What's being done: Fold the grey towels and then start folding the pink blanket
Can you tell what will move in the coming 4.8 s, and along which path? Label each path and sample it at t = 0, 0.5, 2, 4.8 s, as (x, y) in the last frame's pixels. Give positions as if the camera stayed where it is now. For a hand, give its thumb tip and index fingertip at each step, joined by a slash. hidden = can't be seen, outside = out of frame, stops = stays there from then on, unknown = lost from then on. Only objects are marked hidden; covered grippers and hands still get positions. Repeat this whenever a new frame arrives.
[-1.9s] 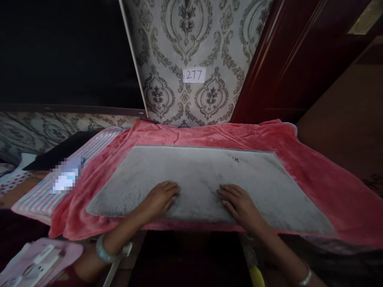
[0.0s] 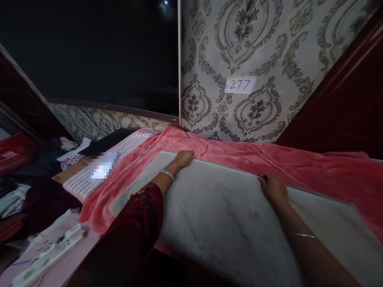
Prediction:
grey towel: (227, 219) (226, 219) (214, 199) (201, 193)
left hand: (194, 157)/(192, 159) (183, 150)/(179, 153) (226, 161)/(222, 163) unknown
right hand: (260, 178)/(258, 181) (261, 176)/(258, 177) (327, 188)/(323, 189) (350, 199)/(352, 203)

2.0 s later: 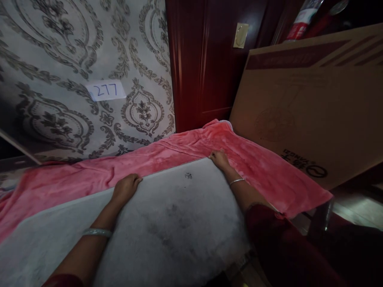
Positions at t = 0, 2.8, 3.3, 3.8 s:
grey towel: (144, 230) (135, 229) (141, 236) (149, 242)
right hand: (211, 155)/(210, 157) (220, 156)/(222, 157) stops

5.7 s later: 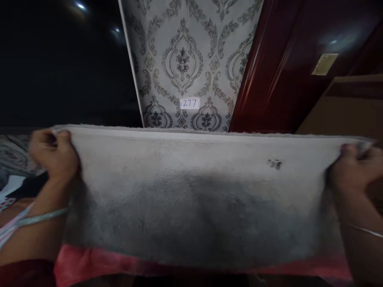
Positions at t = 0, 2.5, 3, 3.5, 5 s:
grey towel: (203, 195) (190, 202) (197, 199) stops
left hand: (77, 136)/(71, 134) (128, 185)/(131, 180) (178, 178)/(178, 169) (150, 166)/(145, 161) (165, 164)/(165, 164)
right hand: (328, 147)/(330, 148) (279, 197)/(280, 189) (243, 175)/(244, 169) (244, 177)/(247, 171) (226, 171)/(228, 169)

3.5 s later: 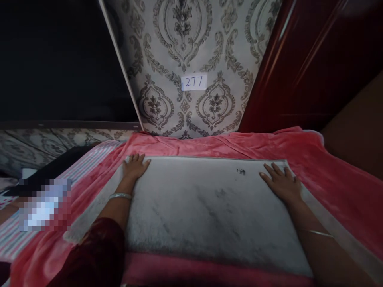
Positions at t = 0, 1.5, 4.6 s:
grey towel: (203, 207) (203, 205) (199, 214)
left hand: (148, 161)/(144, 154) (166, 158)/(166, 158) (84, 223)/(83, 217)
right hand: (260, 173)/(264, 165) (238, 165)/(239, 163) unknown

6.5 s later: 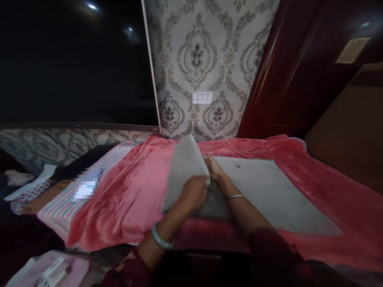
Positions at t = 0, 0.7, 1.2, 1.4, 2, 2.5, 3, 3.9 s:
grey towel: (233, 190) (241, 190) (243, 189) (241, 187) (247, 190) (244, 194) (246, 198) (208, 194)
left hand: (205, 185)/(211, 185) (222, 210)/(228, 202) (229, 211)/(233, 203) (228, 214)/(234, 205) (198, 208)/(199, 195) (183, 198)/(172, 187) (184, 209)/(180, 190) (134, 207)/(137, 201)
right hand: (202, 152)/(190, 157) (216, 170)/(213, 164) (218, 168)/(216, 161) (219, 168)/(218, 163) (220, 169)/(224, 161) (195, 163)/(188, 157) (187, 160)/(185, 161) (162, 171)/(161, 164)

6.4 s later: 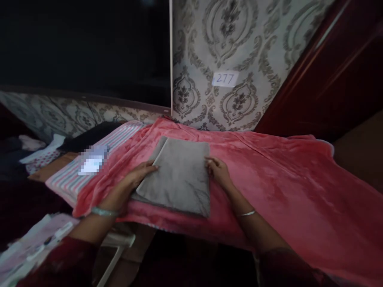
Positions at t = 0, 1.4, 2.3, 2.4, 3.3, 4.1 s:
grey towel: (178, 175) (195, 167) (218, 191) (221, 191) (208, 180) (207, 181)
left hand: (158, 171)/(161, 166) (170, 150)/(167, 147) unknown
right hand: (207, 163)/(203, 160) (221, 154)/(212, 142) (262, 187)/(258, 179) (258, 189)/(255, 178) (242, 183)/(243, 172) (238, 170)/(239, 156)

